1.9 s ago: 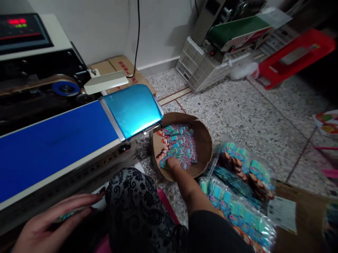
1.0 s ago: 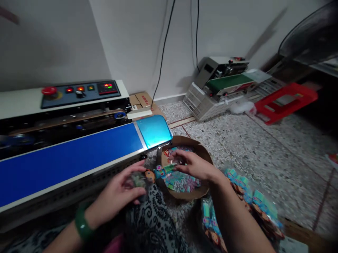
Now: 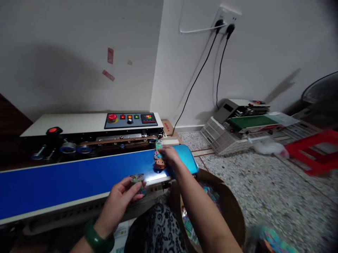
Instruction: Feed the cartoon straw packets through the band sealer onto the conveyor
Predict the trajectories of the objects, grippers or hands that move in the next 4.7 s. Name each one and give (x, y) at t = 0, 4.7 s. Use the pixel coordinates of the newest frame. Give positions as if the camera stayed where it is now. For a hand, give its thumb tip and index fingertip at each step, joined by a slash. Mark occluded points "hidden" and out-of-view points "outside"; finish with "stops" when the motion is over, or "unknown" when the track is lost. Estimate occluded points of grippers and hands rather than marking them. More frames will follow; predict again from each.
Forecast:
right hand: (156, 149)/(158, 150) (223, 179)/(220, 179)

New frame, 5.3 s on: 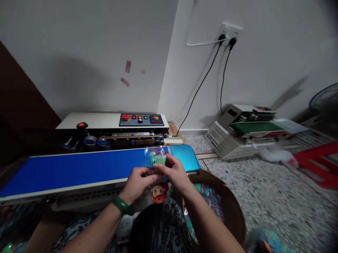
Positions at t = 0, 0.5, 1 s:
cartoon straw packet, red-haired girl: (157, 174) (144, 167) (143, 164)
left hand: (161, 174)/(160, 176) (144, 166)/(146, 166) (142, 164)/(144, 164)
right hand: (157, 165)/(158, 160) (146, 160)/(147, 154) (148, 160)/(149, 157)

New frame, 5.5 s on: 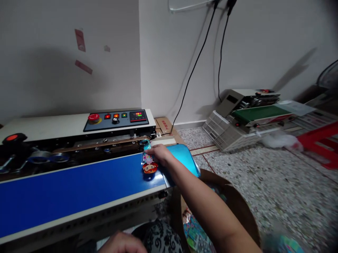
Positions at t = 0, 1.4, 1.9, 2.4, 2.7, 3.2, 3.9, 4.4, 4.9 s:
cartoon straw packet, red-haired girl: hidden (197, 193) (198, 194) (217, 204) (178, 207) (108, 203) (80, 200) (87, 191) (68, 196)
right hand: (144, 152)/(147, 152) (196, 188)/(194, 190) (201, 193)/(201, 192) (224, 206)/(225, 206) (181, 209)/(184, 212) (125, 194)/(120, 175) (73, 188)/(76, 193) (88, 194)/(90, 191) (67, 164)/(69, 172)

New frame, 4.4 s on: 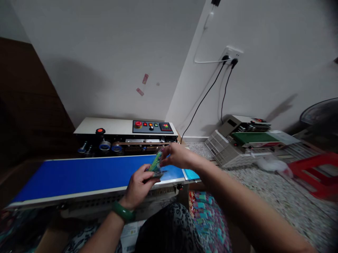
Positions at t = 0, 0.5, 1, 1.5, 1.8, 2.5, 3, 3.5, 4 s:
left hand: (158, 178)/(161, 178) (157, 175)/(159, 174) (157, 173)/(162, 175) (159, 175)/(163, 177) (161, 176)/(165, 176) (158, 173)/(161, 173) (158, 174)/(161, 175) (159, 175)/(161, 175) (157, 172)/(160, 170)
right hand: (161, 165)/(160, 164) (167, 146)/(169, 149) (181, 148)/(184, 152) (179, 153)/(181, 157) (174, 157)/(177, 160) (185, 152)/(189, 156) (181, 158)/(187, 162) (180, 160)/(184, 162) (167, 170)/(165, 165)

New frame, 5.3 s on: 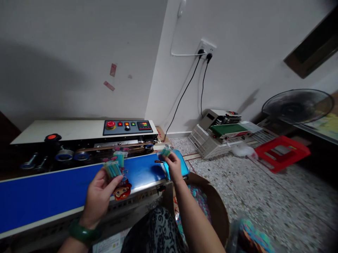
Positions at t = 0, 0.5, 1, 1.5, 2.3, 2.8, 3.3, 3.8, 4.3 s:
cartoon straw packet, red-haired girl: (118, 176) (132, 180) (127, 175) (122, 173) (124, 177) (136, 183) (148, 189) (155, 174) (152, 161)
cartoon straw packet, brown-haired girl: (165, 155) (142, 166) (154, 169) (146, 163) (62, 182) hidden hidden hidden hidden
cartoon straw packet, red-haired girl: hidden hidden (132, 162) (128, 161) (152, 160) (126, 167) (81, 180) (81, 180) hidden
left hand: (122, 175)/(115, 162) (138, 176)/(139, 169) (130, 171)/(129, 165) (126, 169)/(124, 163) (128, 168)/(129, 166) unknown
right hand: (163, 156)/(163, 154) (143, 171)/(144, 166) (153, 164)/(154, 162) (151, 154)/(153, 151) (152, 156)/(156, 155) unknown

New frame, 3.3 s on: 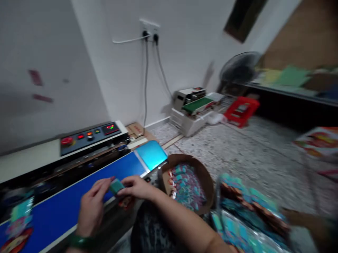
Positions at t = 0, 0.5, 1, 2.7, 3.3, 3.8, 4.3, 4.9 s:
cartoon straw packet, red-haired girl: (121, 193) (128, 175) (126, 162) hidden hidden hidden hidden hidden
bunch of cartoon straw packets: hidden hidden hidden (179, 204) (180, 201) (186, 180) (139, 172) (94, 178)
left hand: (111, 180)/(113, 180) (105, 169)/(105, 165) (120, 211)/(124, 210) unknown
right hand: (115, 196)/(116, 192) (126, 172)/(129, 169) (123, 157)/(127, 155) (173, 199)/(177, 197) (171, 198)/(173, 198) (186, 184)/(182, 183) (146, 155)/(151, 173) (104, 180)/(112, 165)

